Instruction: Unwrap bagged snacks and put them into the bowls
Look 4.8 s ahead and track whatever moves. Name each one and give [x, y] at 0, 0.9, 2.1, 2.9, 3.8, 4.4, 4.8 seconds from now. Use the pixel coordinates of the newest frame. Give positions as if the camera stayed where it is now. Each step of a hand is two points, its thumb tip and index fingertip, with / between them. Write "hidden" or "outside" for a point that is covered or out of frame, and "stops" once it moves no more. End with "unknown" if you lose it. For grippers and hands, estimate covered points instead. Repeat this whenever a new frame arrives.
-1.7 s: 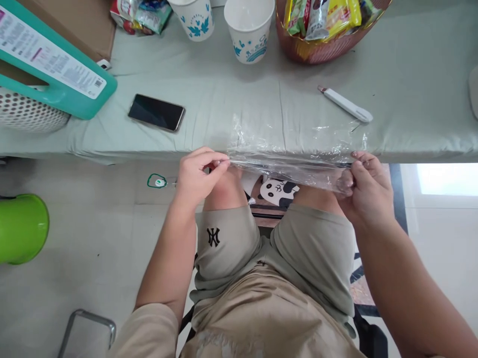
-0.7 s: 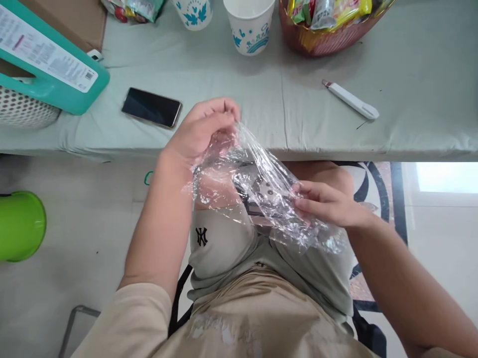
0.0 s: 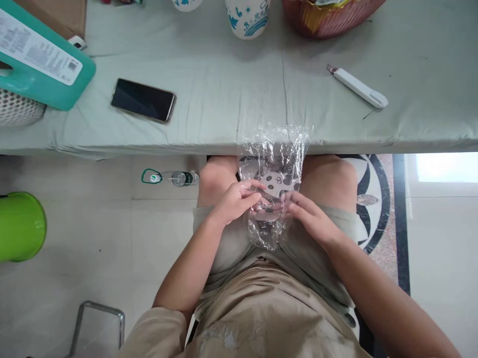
clear plastic wrap: [273, 184] [282, 189] [269, 178] [265, 180] [267, 183] [297, 102] [245, 28]
left hand: [267, 195]/[266, 190] [255, 176]/[274, 179] [258, 176]/[254, 172] [256, 176]/[248, 174] [267, 188]/[270, 176] [291, 110]/[303, 83] [234, 37]/[228, 27]
right hand: [281, 205]/[277, 205] [303, 167]/[293, 185] [286, 181]/[285, 184] [277, 179]/[280, 183] [269, 189]/[269, 186] [301, 109]/[304, 108] [261, 19]/[263, 21]

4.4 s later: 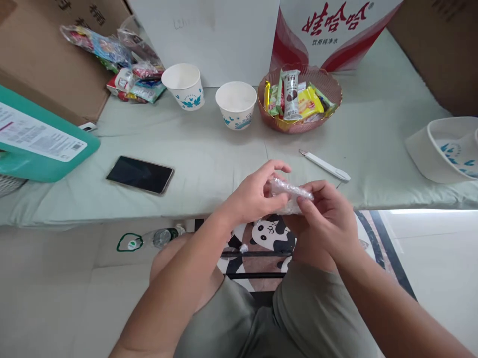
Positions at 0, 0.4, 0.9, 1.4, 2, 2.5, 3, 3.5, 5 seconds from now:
clear plastic wrap: [290, 192] [245, 142] [228, 105] hidden hidden hidden [234, 104] stops
bundle of red, green and gold snack packets: [150, 72] [150, 72] [150, 72] [150, 72] [144, 76] [106, 54] [240, 163] [261, 173] [263, 178]
clear plastic wrap: [150, 70] [150, 70] [150, 70] [150, 70] [145, 74] [101, 49] [244, 159] [265, 169] [270, 175]
white utility knife: [326, 165] [326, 165] [326, 165] [326, 165] [326, 165] [326, 165] [326, 165] [326, 165] [270, 186]
left hand: [286, 197]/[292, 177] [235, 147]/[230, 139] [204, 140]/[201, 139] [169, 137]/[165, 138] [155, 141]/[151, 140] [138, 137]/[144, 138] [232, 162]/[230, 134] [262, 178]/[263, 164] [258, 186]/[262, 164]
right hand: [294, 196]/[295, 193] [255, 136]/[256, 136] [233, 113]/[235, 117] [164, 92]/[160, 92] [145, 99]/[148, 90] [127, 94]/[116, 86] [246, 202]/[234, 202] [313, 186]/[310, 174] [268, 193]/[265, 201]

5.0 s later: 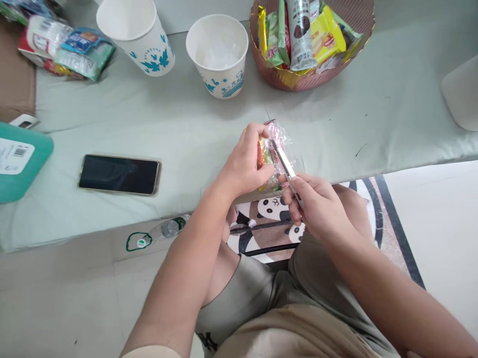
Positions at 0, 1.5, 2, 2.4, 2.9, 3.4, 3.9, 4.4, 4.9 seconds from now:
bundle of red, green and gold snack packets: [271, 157] [265, 151] [255, 150] [258, 154] [270, 173] [268, 150] [260, 145] stops
clear plastic wrap: [279, 152] [269, 142] [260, 144] [258, 166] [260, 183] [270, 148] [264, 130] [267, 130] [261, 140]
white utility knife: [288, 169] [345, 130] [349, 134] stops
left hand: [267, 168]/[270, 141] [256, 136]/[252, 127] [260, 144]/[253, 133] [255, 135]/[249, 124] [268, 167]/[275, 140] [264, 144]/[263, 136] [267, 170]/[250, 171] [252, 179]/[249, 185] [234, 164]/[233, 161]
right hand: [284, 177]/[279, 186] [346, 145]/[339, 143] [274, 177]/[271, 174] [277, 211]/[272, 214] [298, 146]/[295, 150] [306, 137]/[308, 133] [270, 169]/[269, 164] [268, 171]/[261, 156] [269, 171]/[265, 155]

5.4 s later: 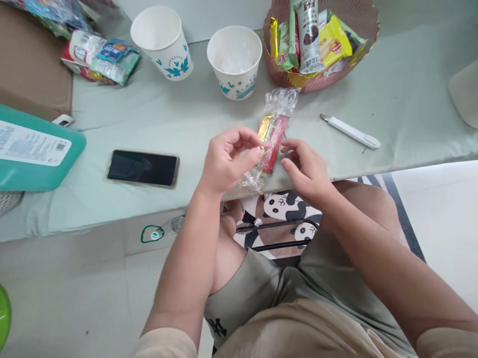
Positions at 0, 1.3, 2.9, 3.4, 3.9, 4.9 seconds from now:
bundle of red, green and gold snack packets: [271, 142] [278, 146] [332, 133] [437, 90] [323, 35] [333, 28]
clear plastic wrap: [273, 131] [294, 133] [277, 106] [275, 128] [276, 125] [255, 144]
left hand: [262, 152]/[260, 151] [275, 144]/[272, 143] [236, 99]/[241, 129] [221, 116]/[221, 131] [222, 118]/[224, 124] [199, 100]/[214, 118]
right hand: [283, 162]/[279, 147] [315, 127]/[312, 106] [328, 113]/[325, 117] outside outside [275, 153]/[275, 125]

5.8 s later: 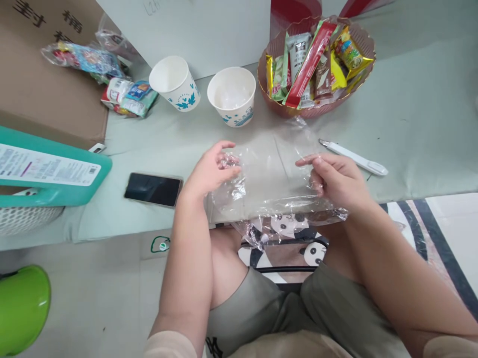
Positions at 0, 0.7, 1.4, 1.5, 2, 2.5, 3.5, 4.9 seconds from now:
clear plastic wrap: [275, 184] [285, 200] [276, 160] [274, 147] [267, 167] [258, 170] [268, 176] [266, 179]
left hand: [242, 169]/[236, 147] [195, 126]/[215, 136] [245, 148]/[242, 154] [237, 140]/[234, 147] [240, 156]/[232, 161] [211, 141]/[200, 145] [228, 180]/[222, 153] [198, 145]/[193, 152]
right hand: [306, 154]/[294, 167] [313, 172]/[301, 189] [338, 130]/[308, 138] [355, 126]/[311, 135] [294, 166]/[298, 145] [318, 157]/[318, 132] [325, 155]/[339, 132] [336, 149]/[335, 158]

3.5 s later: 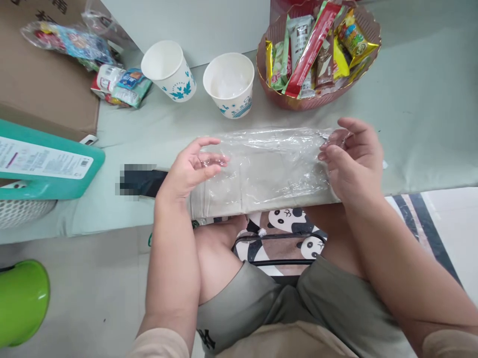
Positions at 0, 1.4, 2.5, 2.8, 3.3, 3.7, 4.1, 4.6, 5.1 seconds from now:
clear plastic wrap: [265, 169] [263, 171] [265, 148] [262, 156] [250, 193] [289, 137] [272, 155] [275, 162] [276, 155]
left hand: [225, 172]/[219, 144] [192, 134]/[188, 142] [226, 149]/[211, 127] [212, 138]/[195, 127] [244, 162]/[239, 138] [262, 155]/[257, 151] [255, 158]/[251, 151] [252, 161]/[253, 167] [233, 143]/[259, 158]
right hand: [324, 147]/[340, 123] [336, 139]/[334, 150] [306, 152]/[330, 123] [318, 152]/[342, 118] [265, 202]/[263, 190] [295, 151]/[301, 151] [282, 163]/[282, 158] [291, 163]/[291, 173] [306, 152]/[289, 158]

